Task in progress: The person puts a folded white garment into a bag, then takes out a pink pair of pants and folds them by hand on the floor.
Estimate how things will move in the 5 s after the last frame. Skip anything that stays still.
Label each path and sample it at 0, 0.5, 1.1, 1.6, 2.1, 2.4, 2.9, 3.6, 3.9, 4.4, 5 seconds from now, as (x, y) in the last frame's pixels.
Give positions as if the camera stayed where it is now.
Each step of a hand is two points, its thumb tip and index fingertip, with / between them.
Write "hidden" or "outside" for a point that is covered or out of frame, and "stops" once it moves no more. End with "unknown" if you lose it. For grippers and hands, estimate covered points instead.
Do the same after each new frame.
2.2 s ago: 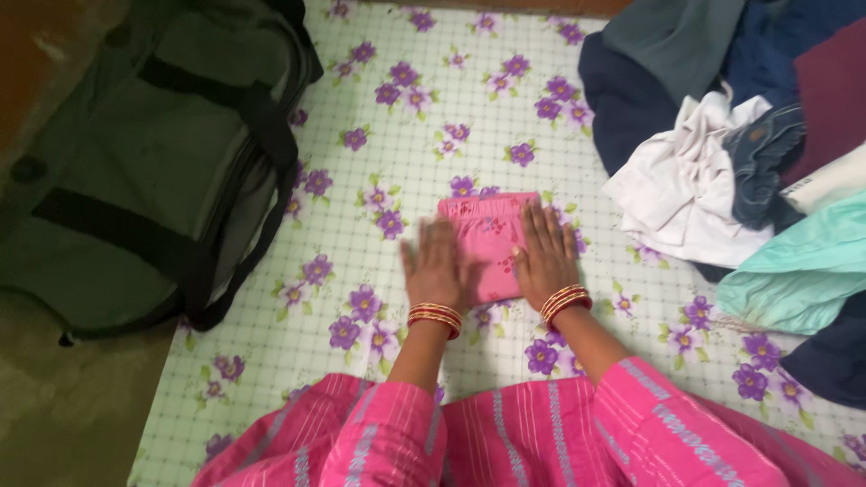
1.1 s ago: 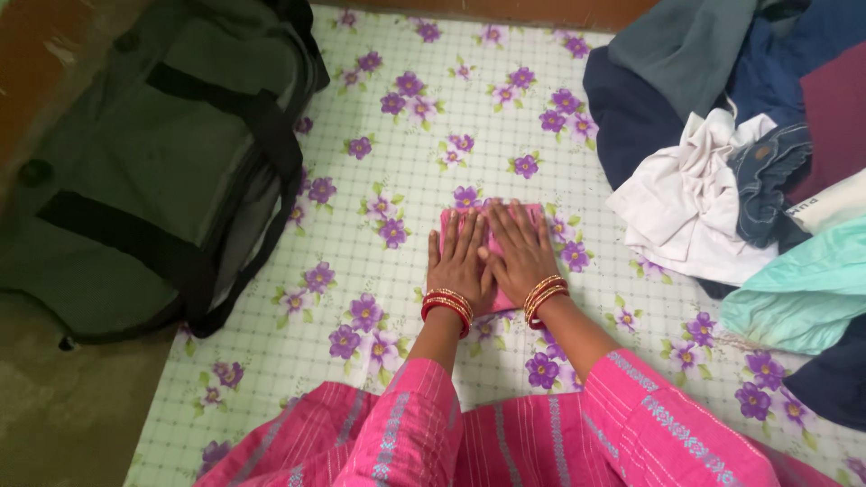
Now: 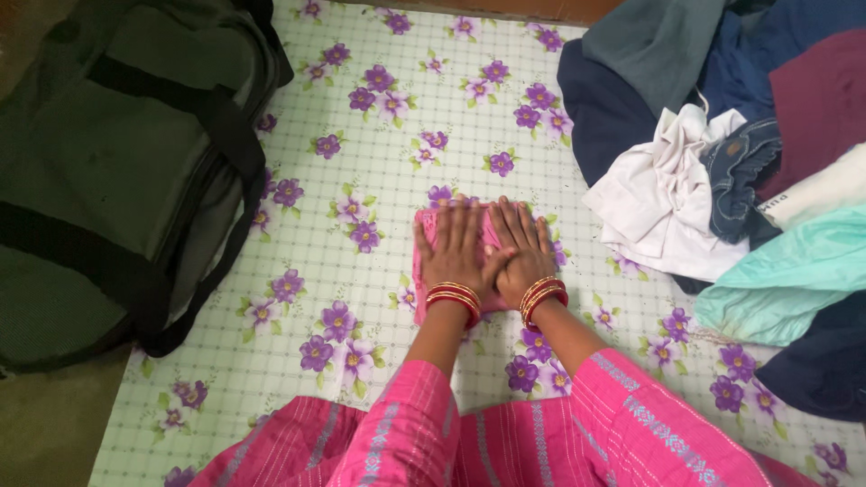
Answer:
pink patterned pants: (470, 260) (467, 269) (476, 151) (455, 240) (455, 242) (442, 245) (445, 241) (442, 241) (440, 234) (438, 239) (441, 241)
left hand: (520, 249)/(479, 198) (453, 233)/(426, 208) (463, 175)/(452, 153) (429, 296)/(426, 270) (419, 198)/(402, 206) (413, 263)/(402, 268) (441, 245)/(419, 214) (454, 251)/(423, 207) (449, 251)/(417, 207) (392, 234)/(346, 208) (419, 229)/(389, 197)
right hand: (491, 250)/(497, 206) (490, 250)/(500, 206) (527, 242)/(562, 193) (518, 245)/(551, 195) (478, 265)/(503, 210) (474, 269)/(495, 212) (473, 270)/(490, 213) (423, 234)/(423, 197) (443, 235)/(443, 195) (455, 239)/(458, 194) (456, 243)/(460, 197)

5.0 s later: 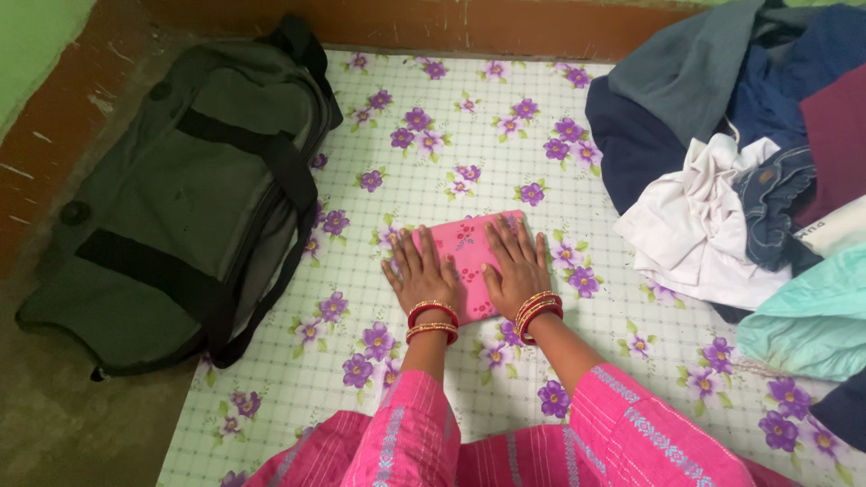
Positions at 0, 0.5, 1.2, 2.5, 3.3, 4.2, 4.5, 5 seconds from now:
left hand: (452, 255)/(423, 226) (442, 259)/(420, 225) (442, 252)/(416, 219) (443, 253)/(418, 222) (510, 258)/(478, 216) (492, 253)/(463, 213) (458, 230)/(423, 199) (508, 250)/(470, 211)
right hand: (487, 268)/(490, 225) (442, 262)/(451, 221) (460, 254)/(467, 214) (489, 262)/(497, 218) stops

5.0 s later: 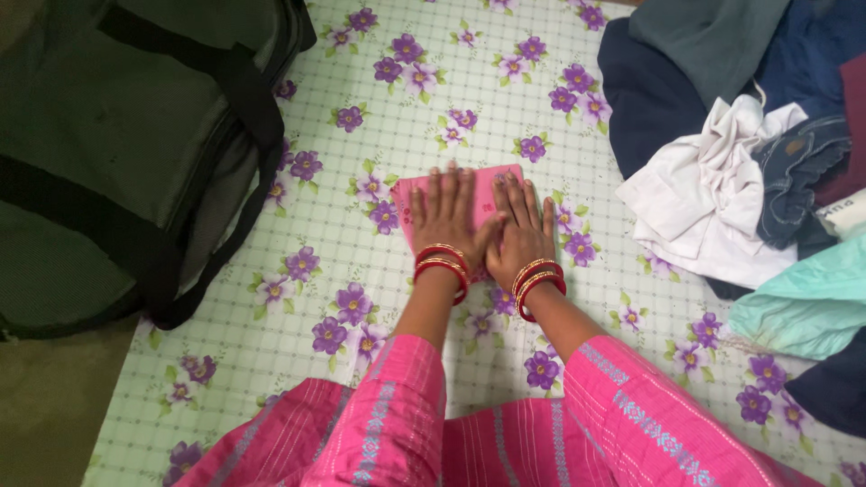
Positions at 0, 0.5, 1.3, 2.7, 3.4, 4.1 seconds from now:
pink patterned pants: (463, 223) (461, 223) (462, 224) (454, 195) stops
dark green duffel bag: (131, 153) (131, 153) (131, 153) (124, 132) (93, 150) (116, 141)
left hand: (503, 214)/(463, 166) (508, 202)/(467, 159) (489, 211)/(459, 173) (52, 141)/(24, 133) (170, 281)/(173, 266) (210, 190)/(177, 129)
right hand: (486, 230)/(500, 177) (482, 235)/(500, 180) (486, 235)/(501, 180) (473, 221)/(457, 191) (480, 190)/(477, 187) (455, 198)/(461, 186)

